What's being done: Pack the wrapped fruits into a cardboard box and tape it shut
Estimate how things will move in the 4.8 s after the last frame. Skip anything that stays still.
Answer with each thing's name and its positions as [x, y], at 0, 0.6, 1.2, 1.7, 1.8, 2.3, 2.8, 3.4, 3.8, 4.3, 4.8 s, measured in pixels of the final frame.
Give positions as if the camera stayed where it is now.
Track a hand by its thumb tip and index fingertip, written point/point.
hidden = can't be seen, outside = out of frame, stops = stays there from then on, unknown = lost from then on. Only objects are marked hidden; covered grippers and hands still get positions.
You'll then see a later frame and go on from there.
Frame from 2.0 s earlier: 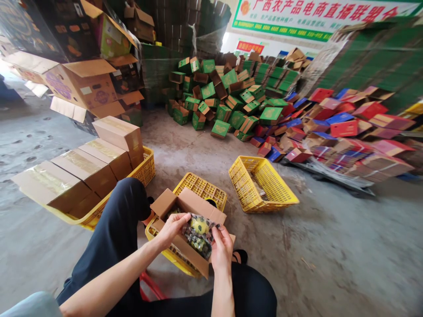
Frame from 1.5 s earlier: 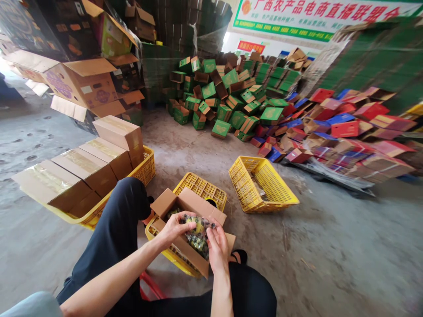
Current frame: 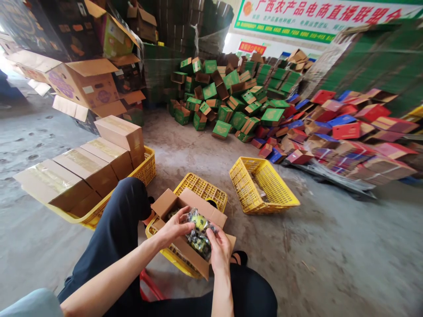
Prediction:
green fruit in black-dotted plastic wrap: [200, 222] [194, 221] [203, 219] [202, 223] [200, 223] [206, 232] [198, 243] [198, 243] [198, 243] [198, 243] hidden
green fruit in black-dotted plastic wrap: hidden hidden hidden hidden hidden [178, 214] [197, 219] [198, 223] [198, 223] [198, 225] [196, 221]
left hand: [194, 223]/[191, 206] [190, 216]/[190, 210] [187, 215]/[182, 199] [180, 215]/[186, 212] [183, 215]/[186, 213] [178, 211]/[180, 214] [190, 213]/[192, 212] [190, 214]/[189, 215] [189, 215]/[187, 216] [190, 214]/[189, 217] [191, 216]/[191, 211]
right hand: [209, 228]/[209, 221] [211, 226]/[211, 215] [209, 227]/[216, 222] [205, 228]/[207, 225] [204, 228]/[205, 224] [196, 226]/[196, 225] [205, 225]/[201, 218] [209, 228]/[207, 222] [210, 228]/[210, 227] [212, 226]/[211, 227] [204, 232]/[202, 232]

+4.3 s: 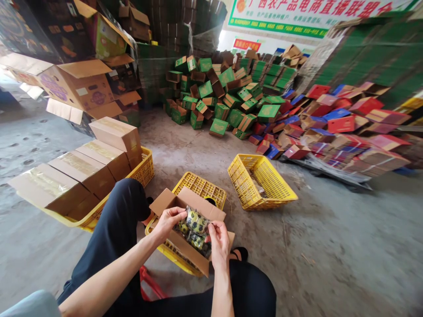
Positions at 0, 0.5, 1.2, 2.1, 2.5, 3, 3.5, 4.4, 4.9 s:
left hand: [188, 212]/[187, 215] [189, 214]/[190, 209] [191, 224]/[193, 208] [187, 212]/[191, 212] [187, 211]/[189, 210] [187, 210]/[189, 211] [189, 213]/[188, 217] [188, 212]/[188, 214] [186, 209]/[186, 213]
right hand: [210, 224]/[210, 225] [203, 230]/[201, 230] [201, 227]/[202, 216] [200, 230]/[204, 218] [206, 226]/[207, 225] [210, 224]/[209, 225] [211, 225]/[211, 226] [215, 224]/[215, 224] [202, 229]/[201, 230]

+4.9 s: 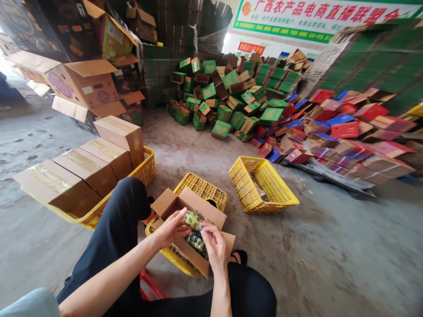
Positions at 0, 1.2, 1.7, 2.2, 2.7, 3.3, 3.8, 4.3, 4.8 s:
left hand: [187, 210]/[187, 214] [192, 218]/[192, 215] [190, 217]/[189, 215] [189, 213]/[189, 215] [191, 217]/[192, 212] [190, 217]/[191, 214] [191, 222]/[191, 212] [191, 221]/[193, 216] [193, 227]/[194, 214]
right hand: [203, 231]/[202, 231] [198, 234]/[202, 230] [203, 229]/[204, 228] [204, 229]/[206, 230] [199, 230]/[201, 218] [196, 233]/[206, 214] [202, 228]/[203, 219] [200, 230]/[203, 219] [200, 228]/[200, 218]

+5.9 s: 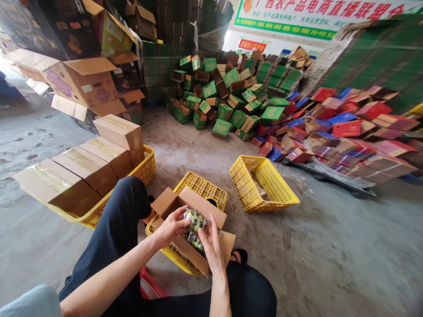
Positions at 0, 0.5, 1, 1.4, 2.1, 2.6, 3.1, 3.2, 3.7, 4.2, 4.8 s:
green fruit in black-dotted plastic wrap: [195, 220] [197, 222] [195, 222] [193, 221] [195, 221] [199, 227] [199, 228] [199, 228] [197, 223] stops
left hand: [190, 220]/[190, 206] [192, 225]/[194, 211] [191, 221]/[191, 213] [192, 223]/[192, 213] [190, 218]/[191, 214] [194, 225]/[196, 215] [193, 219]/[194, 220] [193, 218]/[193, 220] [192, 220]/[192, 210] stops
right hand: [202, 227]/[209, 212] [199, 230]/[203, 218] [198, 231]/[202, 216] [202, 229]/[202, 217] [203, 228]/[202, 218] [212, 225]/[209, 225] [211, 225]/[208, 224] [211, 224]/[208, 224] [209, 227]/[207, 225] [200, 228]/[204, 214] [197, 232]/[206, 212]

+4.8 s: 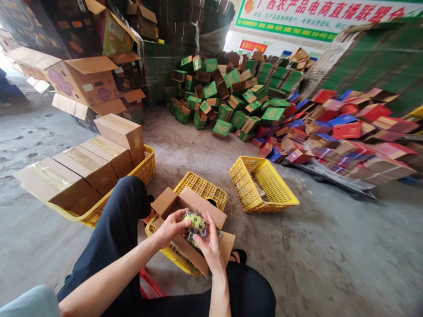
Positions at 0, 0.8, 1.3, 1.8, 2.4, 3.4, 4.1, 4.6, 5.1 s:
left hand: [191, 221]/[192, 210] [192, 222]/[195, 213] [192, 222]/[193, 213] [193, 228]/[190, 201] [192, 224]/[190, 205] [192, 217]/[194, 218] [192, 219]/[191, 211] [191, 220]/[191, 206] [191, 216]/[192, 210]
right hand: [197, 233]/[206, 213] [198, 233]/[202, 220] [201, 229]/[206, 213] [198, 232]/[204, 219] [200, 231]/[209, 212] [210, 226]/[208, 226] [208, 227]/[206, 226] [203, 227]/[204, 214] [200, 231]/[202, 217]

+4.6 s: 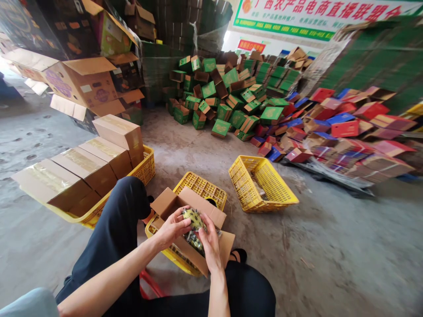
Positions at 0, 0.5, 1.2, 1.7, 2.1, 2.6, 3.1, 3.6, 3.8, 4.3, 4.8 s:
green fruit in black-dotted plastic wrap: [193, 217] [197, 222] [195, 224] [197, 224] [197, 224] [197, 226] [196, 222] stops
left hand: [190, 220]/[190, 206] [190, 216]/[191, 209] [192, 224]/[194, 211] [191, 219]/[194, 211] [192, 221]/[194, 212] [192, 224]/[195, 213] [192, 226]/[194, 209] [193, 224]/[193, 209] [191, 218]/[192, 217] [189, 219]/[188, 210] [188, 214]/[189, 214]
right hand: [202, 227]/[203, 213] [199, 230]/[202, 217] [202, 225]/[201, 218] [199, 230]/[202, 220] [199, 232]/[203, 221] [200, 234]/[204, 222] [205, 227]/[208, 215] [197, 232]/[201, 226] [194, 232]/[197, 231] [201, 227]/[202, 219] [202, 227]/[201, 227]

